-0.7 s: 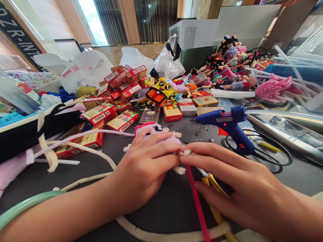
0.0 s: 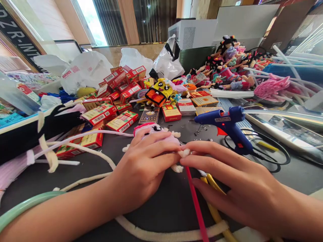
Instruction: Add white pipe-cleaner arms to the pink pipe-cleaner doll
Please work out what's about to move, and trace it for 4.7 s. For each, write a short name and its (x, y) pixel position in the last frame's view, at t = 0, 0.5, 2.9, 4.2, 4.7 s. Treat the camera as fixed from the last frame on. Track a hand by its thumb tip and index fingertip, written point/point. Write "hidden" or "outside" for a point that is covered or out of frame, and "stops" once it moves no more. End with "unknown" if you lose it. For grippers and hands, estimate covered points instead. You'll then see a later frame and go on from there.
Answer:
pink pipe-cleaner doll: (159, 136) (160, 136) (158, 132) stops
blue hot glue gun: (229, 122) (229, 122) hidden (264, 152) (262, 163)
left hand: (167, 157)/(184, 159) (167, 158)/(187, 158) (160, 151)/(184, 148) (167, 146)/(181, 142) (171, 148)/(180, 141)

